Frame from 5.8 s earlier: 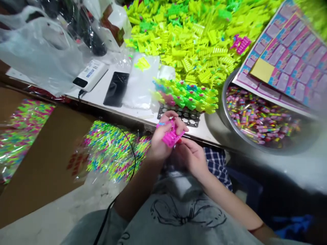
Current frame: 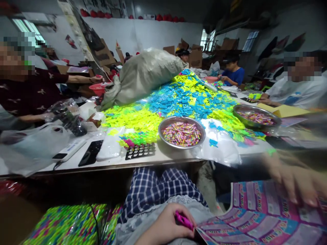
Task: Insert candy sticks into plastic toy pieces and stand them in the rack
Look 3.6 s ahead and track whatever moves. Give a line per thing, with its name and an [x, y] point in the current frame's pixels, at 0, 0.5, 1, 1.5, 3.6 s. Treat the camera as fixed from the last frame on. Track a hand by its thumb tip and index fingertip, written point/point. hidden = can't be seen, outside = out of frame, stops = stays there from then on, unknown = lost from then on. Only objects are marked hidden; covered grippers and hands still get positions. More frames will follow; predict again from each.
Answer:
pink plastic toy with candy stick: [184, 221] [161, 192] [128, 180] [125, 167] hidden
stack of pink label sheets: hidden hidden [170, 101] [161, 125] [161, 125]
left hand: [196, 239]/[195, 227] [170, 194]/[166, 191] [133, 175]/[131, 177] [129, 165]/[126, 164] [136, 176]/[135, 165]

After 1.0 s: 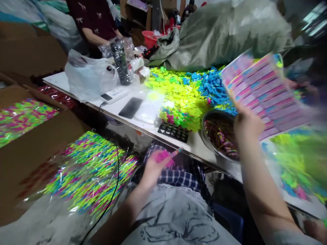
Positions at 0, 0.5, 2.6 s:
pink plastic toy with candy stick: [164, 158] [167, 144] hidden
stack of pink label sheets: [266, 95] [221, 118] [221, 118]
left hand: [171, 157]/[166, 155] [171, 146]/[167, 141] [163, 151]/[166, 140]
right hand: [230, 116]/[228, 109] [182, 149]/[178, 139] unknown

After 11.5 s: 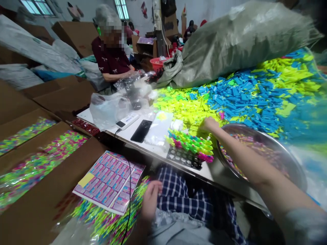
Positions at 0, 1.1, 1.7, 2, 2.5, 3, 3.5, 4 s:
yellow plastic toy piece: hidden hidden [190, 171] [190, 173] [196, 177] [196, 179] [189, 181] [188, 168]
candy stick with pink label: hidden hidden [211, 177] [209, 177] [209, 180] [211, 184] [201, 187] [189, 179]
left hand: [158, 185]/[161, 186] [167, 190]/[170, 194] [189, 171]/[187, 166] [193, 175]/[185, 165] [198, 180]/[193, 171] [200, 183]/[194, 179] [193, 184]/[188, 179] [186, 178]/[185, 175]
right hand: [197, 126]/[204, 122] [198, 129]/[197, 123] [212, 184]/[209, 173] [206, 185]/[204, 175] [205, 183]/[204, 181] [207, 187]/[206, 184] [196, 189]/[198, 188] [192, 181]/[191, 184]

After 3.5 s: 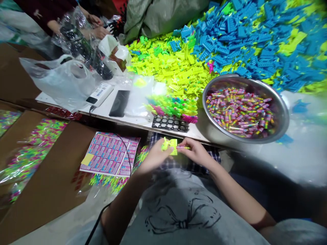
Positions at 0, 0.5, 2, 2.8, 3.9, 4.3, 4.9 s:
yellow plastic toy piece: [170, 145] [169, 133] [179, 118] stops
candy stick with pink label: [183, 148] [171, 144] hidden hidden hidden hidden hidden
left hand: [174, 148]/[171, 144] [168, 143]/[168, 140] [179, 125]/[178, 123] [175, 124]/[175, 125] unknown
right hand: [178, 150]/[180, 149] [174, 144]/[174, 147] [187, 125]/[187, 126] [184, 126]/[180, 124] [217, 117]/[216, 118] [226, 38]/[224, 42] [207, 84]/[207, 83]

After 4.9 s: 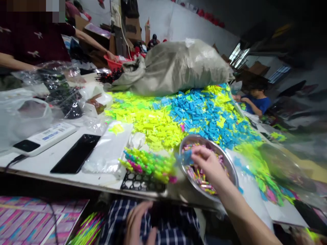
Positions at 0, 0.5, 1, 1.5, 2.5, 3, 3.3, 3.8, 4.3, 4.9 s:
blue plastic toy piece: [186, 157] [173, 196] [186, 200] [192, 204] [163, 210] [154, 200] [155, 204] [166, 214] [174, 216] [190, 223]
candy stick with pink label: hidden [191, 191] [199, 198] [204, 204] [174, 213] [159, 216] [164, 218] [174, 228] [191, 219] [209, 235]
left hand: [156, 219]/[150, 197] [173, 200]/[171, 193] [188, 201]/[183, 194] [196, 204]/[190, 198] [155, 206]/[161, 206] [149, 208]/[145, 193] [158, 209]/[152, 200] [172, 221]/[168, 209] [181, 221]/[174, 207] [196, 224]/[189, 211]
right hand: [191, 151]/[190, 149] [193, 193]/[194, 181] [204, 195]/[203, 194] [207, 194]/[208, 201] [179, 215]/[174, 215] [163, 214]/[157, 224] [167, 220]/[160, 222] [176, 237]/[169, 232] [194, 225]/[187, 219] [216, 244]/[205, 237]

